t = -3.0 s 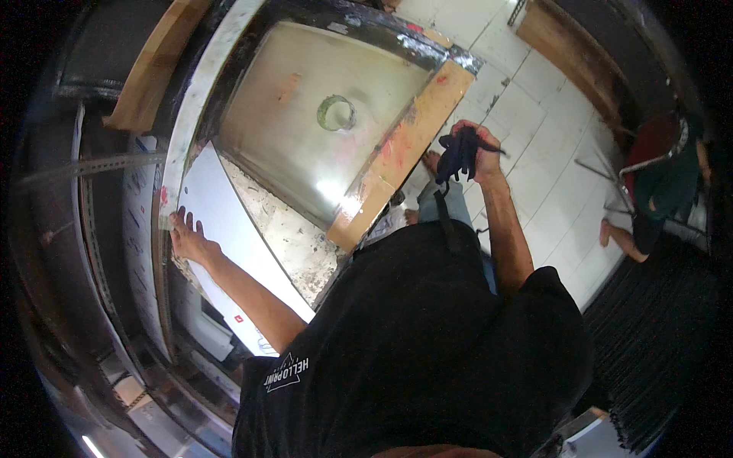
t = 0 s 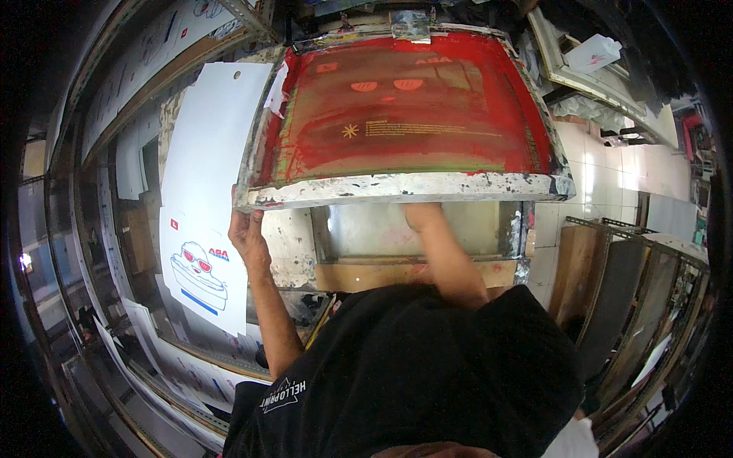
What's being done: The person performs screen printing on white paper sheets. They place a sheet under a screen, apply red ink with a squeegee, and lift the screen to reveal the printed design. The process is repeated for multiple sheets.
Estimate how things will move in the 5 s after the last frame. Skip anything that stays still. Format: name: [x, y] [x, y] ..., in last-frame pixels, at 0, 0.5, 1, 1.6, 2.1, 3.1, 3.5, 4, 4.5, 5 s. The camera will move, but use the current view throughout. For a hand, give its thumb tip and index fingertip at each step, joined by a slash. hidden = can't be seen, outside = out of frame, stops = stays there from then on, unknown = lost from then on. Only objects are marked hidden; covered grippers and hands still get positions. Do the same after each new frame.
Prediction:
screen printing frame with red ink: [403, 114] [407, 112] [411, 123] [432, 130] [444, 121] [408, 136] [402, 151] stops
dark cleaning rag: hidden hidden hidden [499, 236] [532, 241] [529, 241] [490, 271] [428, 286] hidden hidden
left hand: [261, 204]/[240, 186] [262, 207]/[241, 189] [256, 202]/[235, 184] [228, 180]/[214, 167] [227, 182]/[215, 170] [292, 217]/[277, 207] [354, 313]/[334, 305] [414, 377]/[408, 376] [422, 375]/[412, 373] [444, 365]/[436, 365]

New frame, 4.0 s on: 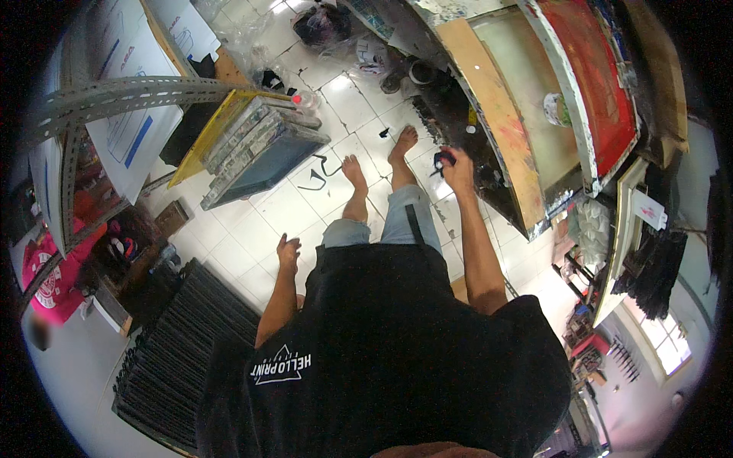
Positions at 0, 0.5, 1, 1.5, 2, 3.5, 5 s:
screen printing frame with red ink: [586, 86] [586, 86] [586, 86] [586, 86] [586, 86] [641, 86] [665, 123]
white paper sheet with black lettering: hidden hidden [423, 21] [396, 23] [347, 110] [532, 73] [551, 96]
roll of clear tape: [557, 110] [557, 110] [557, 110] [557, 110] [557, 110] hidden [422, 106]
left hand: [297, 238]/[285, 233] [310, 242]/[297, 233] [333, 255]/[320, 248] [332, 182]/[322, 177] [302, 146]/[299, 131] outside [406, 123]/[404, 119]
right hand: [444, 158]/[447, 149] [455, 103]/[469, 94] [422, 45]/[435, 36] [421, 65]/[416, 52] [426, 141]/[432, 124] [652, 163]/[672, 154] [677, 164]/[691, 154]

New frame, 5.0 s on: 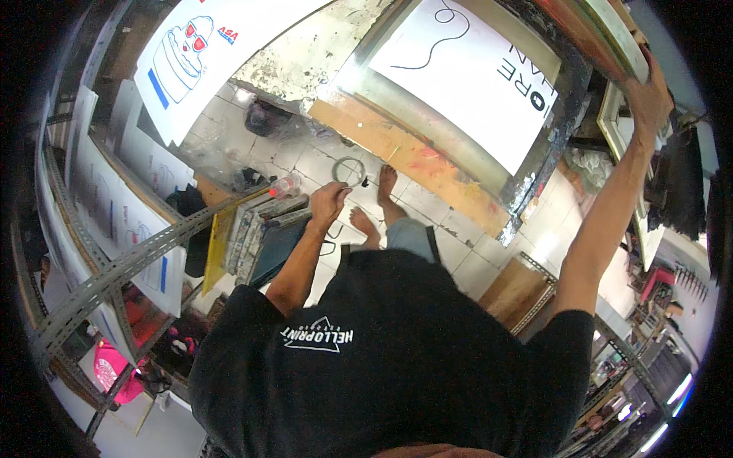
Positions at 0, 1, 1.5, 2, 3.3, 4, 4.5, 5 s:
screen printing frame with red ink: [596, 29] [535, 10] [494, 36] [489, 35] [474, 40] [473, 41] [473, 40] [467, 52]
small ink-stained squeegee: [549, 4] [549, 4] [549, 4] [549, 4] [576, 50] [529, 8] [545, 21] [538, 13]
left hand: [347, 190]/[345, 187] [362, 200]/[362, 197] [411, 110]/[409, 79] [372, 58]/[346, 34] [365, 59]/[336, 32] [365, 57]/[335, 33] [363, 53]/[334, 29] [350, 54]/[330, 36]
right hand: [632, 71]/[641, 46] [598, 103]/[610, 70] [519, 138]/[538, 109] [514, 142]/[538, 115] [568, 54]/[575, 54] [533, 20]/[525, 6] [548, 34]/[546, 25] [529, 21]/[534, 20]

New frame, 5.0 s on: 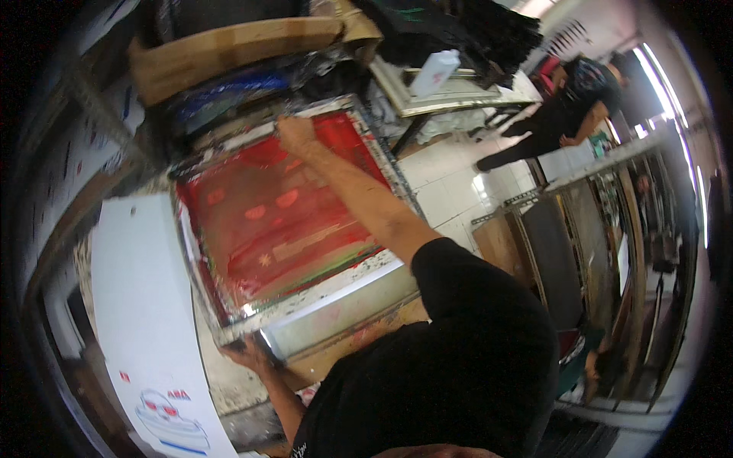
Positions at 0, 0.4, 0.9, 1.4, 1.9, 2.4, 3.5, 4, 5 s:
small ink-stained squeegee: [283, 128] [286, 137] [270, 153] [269, 156] [284, 142] [345, 165] [345, 158] [361, 156] [276, 185]
right hand: [287, 138]/[287, 131] [287, 143]/[280, 137] [281, 148]/[261, 147] [281, 157]/[271, 145] [291, 139]/[278, 132] [354, 165]/[344, 154] [350, 164]/[357, 152] [362, 164]/[370, 155] [279, 202]/[279, 186]

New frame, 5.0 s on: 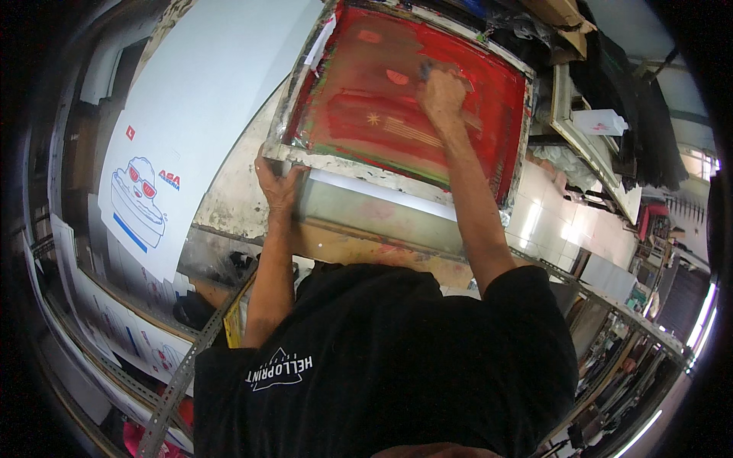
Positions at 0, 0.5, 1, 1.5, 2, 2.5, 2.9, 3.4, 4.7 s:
small ink-stained squeegee: [433, 71] [352, 91] [342, 92] [357, 65] [370, 64] [394, 103] [360, 96] [466, 141] [380, 109]
right hand: [419, 86]/[430, 74] [363, 96]/[352, 85] [361, 91]/[334, 84] [361, 70]/[365, 51] [372, 71]/[374, 53] [394, 94]/[421, 89] [346, 109]/[385, 91] [458, 149]/[485, 144] [360, 117]/[410, 101]

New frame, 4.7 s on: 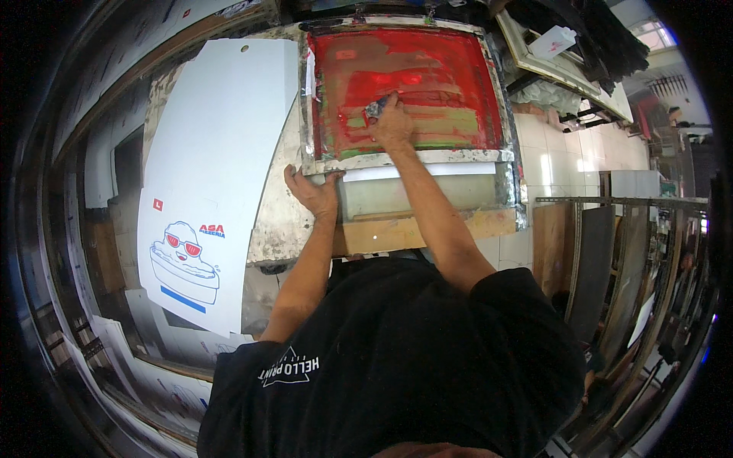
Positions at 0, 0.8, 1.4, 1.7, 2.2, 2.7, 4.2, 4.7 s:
screen printing frame with red ink: [403, 94] [405, 94] [425, 72] [422, 52] [429, 49] [421, 74] [403, 94] [403, 91]
white paper sheet with black lettering: [424, 171] [424, 171] [424, 171] [424, 171] [434, 150] [444, 168] stops
small ink-stained squeegee: [377, 109] [493, 117] [536, 83] [542, 45] [544, 40] [526, 89] [482, 108] [502, 109]
left hand: [337, 174]/[300, 167] [337, 171]/[296, 164] [314, 120]/[269, 118] [359, 135]/[321, 110] [384, 199]/[352, 164] [329, 142]/[288, 123] [337, 175]/[299, 164] [333, 171]/[298, 161]
right hand: [363, 121]/[398, 93] [485, 120]/[510, 111] [519, 80]/[563, 79] [524, 45]/[571, 45] [527, 40]/[572, 39] [510, 88]/[551, 88] [476, 114]/[497, 103] [493, 111]/[522, 104]

